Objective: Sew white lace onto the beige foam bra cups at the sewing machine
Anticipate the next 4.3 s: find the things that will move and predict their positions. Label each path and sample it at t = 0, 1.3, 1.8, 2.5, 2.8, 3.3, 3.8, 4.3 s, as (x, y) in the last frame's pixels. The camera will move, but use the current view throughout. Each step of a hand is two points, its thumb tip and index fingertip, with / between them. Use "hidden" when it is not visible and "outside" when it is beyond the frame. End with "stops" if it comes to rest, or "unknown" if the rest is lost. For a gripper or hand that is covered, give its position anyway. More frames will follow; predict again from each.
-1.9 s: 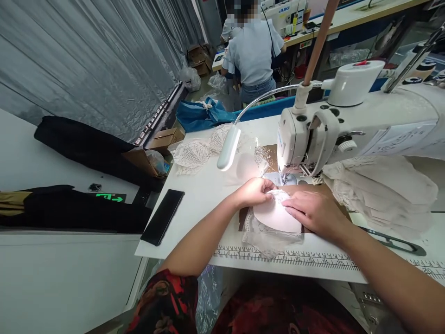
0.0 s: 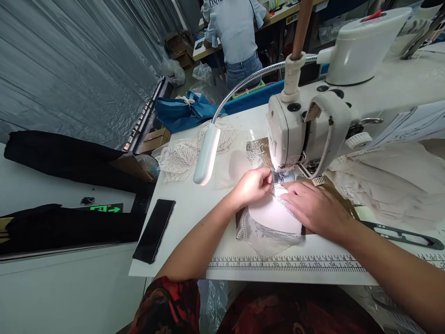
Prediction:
beige foam bra cup with white lace: (273, 218) (273, 216) (271, 214) (271, 211) (271, 209) (271, 207) (270, 205) (264, 193)
left hand: (269, 187)/(267, 186) (276, 197)/(279, 181) (279, 208)/(282, 195) (276, 200)/(278, 186) (274, 198)/(282, 191) (274, 197)/(283, 188) (274, 195)/(282, 186) (272, 191)/(276, 179)
right hand: (287, 200)/(285, 200) (291, 192)/(284, 184) (301, 191)/(287, 187) (298, 193)/(282, 188) (296, 199)/(281, 197) (296, 192)/(282, 188) (297, 193)/(282, 187) (295, 193)/(278, 186)

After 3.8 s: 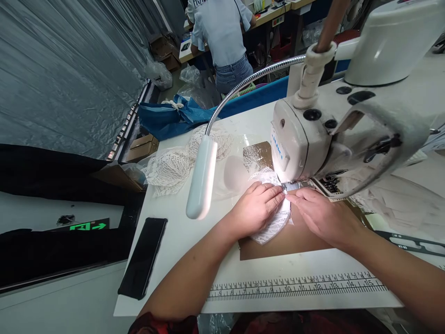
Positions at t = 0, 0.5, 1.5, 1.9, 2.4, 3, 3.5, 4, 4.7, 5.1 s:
beige foam bra cup with white lace: (274, 216) (267, 203) (262, 190) (261, 189) (262, 188) (260, 187) (262, 186) (259, 185) (256, 180) (254, 175)
left hand: (279, 207)/(287, 196) (277, 202)/(280, 188) (272, 202)/(265, 213) (280, 219)/(281, 200) (281, 221)/(284, 200) (279, 221)/(285, 212) (279, 224)/(287, 216) (281, 223)/(286, 212) (282, 209)/(285, 193) (278, 205)/(285, 196)
right hand: (305, 203)/(287, 196) (301, 203)/(282, 195) (306, 204)/(284, 198) (305, 208)/(286, 203) (305, 206)/(288, 198) (309, 219)/(288, 219) (311, 221)/(292, 222) (308, 221)/(290, 220) (309, 215)/(295, 218) (313, 204)/(288, 196)

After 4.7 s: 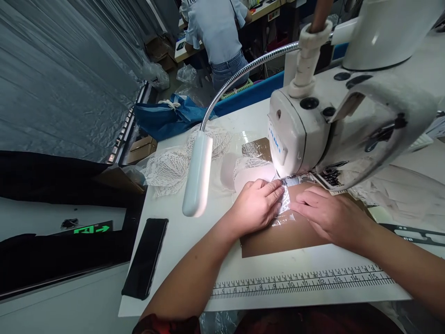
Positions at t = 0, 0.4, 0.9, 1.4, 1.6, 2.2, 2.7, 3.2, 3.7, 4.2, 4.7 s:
beige foam bra cup with white lace: (256, 176) (253, 172) (249, 171) (248, 169) (246, 169) (251, 193) (258, 192) (257, 190) (252, 189) (251, 183) (249, 177)
left hand: (282, 205)/(285, 189) (279, 201)/(285, 192) (276, 196)/(281, 183) (275, 196)/(280, 184) (277, 197)/(278, 182) (280, 216)/(278, 219) (285, 223)/(278, 214) (281, 206)/(272, 219) (286, 216)/(287, 201) (285, 209)/(286, 194) (270, 200)/(280, 188)
right hand: (311, 210)/(296, 213) (314, 198)/(288, 192) (310, 199)/(288, 190) (308, 198)/(288, 192) (308, 199)/(288, 193) (307, 197)/(291, 192) (294, 202)/(288, 206) (295, 202)/(283, 201) (299, 215)/(304, 220) (301, 209)/(296, 209) (296, 205)/(289, 196)

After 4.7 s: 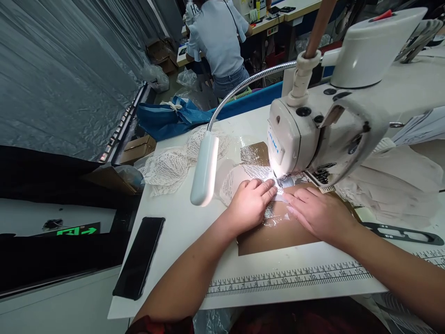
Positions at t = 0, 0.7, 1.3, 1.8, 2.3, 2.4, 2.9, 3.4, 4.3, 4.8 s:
beige foam bra cup with white lace: (247, 178) (245, 177) (242, 178) (267, 228) (266, 237) (265, 244) (264, 260) (264, 270) (277, 255) (284, 272)
black thread snips: (405, 234) (405, 234) (405, 234) (371, 226) (381, 233) (384, 235) (299, 220) (296, 225) (293, 215) (311, 229)
left hand: (267, 200)/(276, 189) (266, 201)/(279, 193) (264, 196)/(270, 182) (279, 255)/(290, 256) (268, 216)/(264, 190) (271, 219)/(269, 202) (278, 226)/(280, 219) (284, 237)/(283, 232) (260, 231)/(271, 209) (270, 250)/(270, 237)
right hand: (291, 205)/(284, 196) (291, 202)/(282, 196) (311, 213)/(299, 203) (391, 239)/(362, 225) unknown

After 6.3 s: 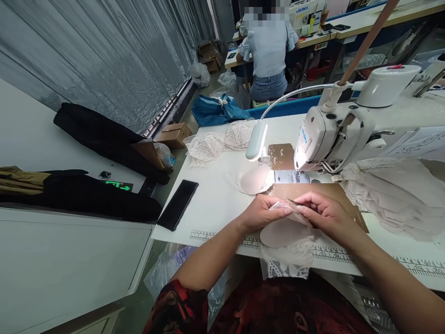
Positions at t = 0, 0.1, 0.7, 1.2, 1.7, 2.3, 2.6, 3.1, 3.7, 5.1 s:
beige foam bra cup with white lace: (285, 234) (285, 234) (290, 234) (327, 232) (324, 229) stops
beige foam bra cup with white lace: (255, 178) (255, 178) (255, 178) (258, 201) (269, 211) (268, 207) (271, 209) stops
black thread snips: (300, 206) (306, 201) (319, 203) (326, 216) (294, 191) (301, 189) (295, 195) (294, 195) (296, 191) (292, 193)
left hand: (293, 212)/(295, 215) (293, 212)/(294, 215) (277, 192)/(268, 194) (269, 183)/(267, 186) (282, 197)/(283, 182) (289, 197)/(287, 199) (289, 200)/(290, 202) (286, 203)/(287, 202) (282, 199)/(281, 194) (292, 205)/(276, 206)
right hand: (297, 208)/(293, 206) (304, 207)/(300, 203) (303, 207)/(299, 194) (320, 217)/(316, 219) (284, 193)/(285, 201) (297, 194)/(289, 189) (289, 199)/(286, 197) (287, 196)/(285, 193) (285, 195)/(288, 201) (288, 196)/(285, 199)

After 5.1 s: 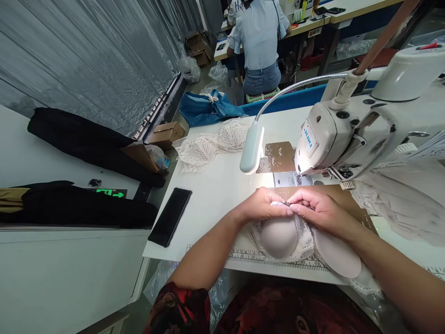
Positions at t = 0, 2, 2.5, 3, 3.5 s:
black thread snips: (296, 203) (375, 248) (383, 236) stops
white lace and mesh fabric piece: hidden hidden (438, 194) outside outside
left hand: (297, 217)/(278, 217) (388, 243)/(411, 228) (415, 179)/(436, 167) (441, 192)/outside (413, 244)/(382, 234)
right hand: (291, 205)/(288, 207) (382, 246)/(353, 232) (383, 241)/(356, 213) (376, 236)/(356, 211) (372, 230)/(358, 214)

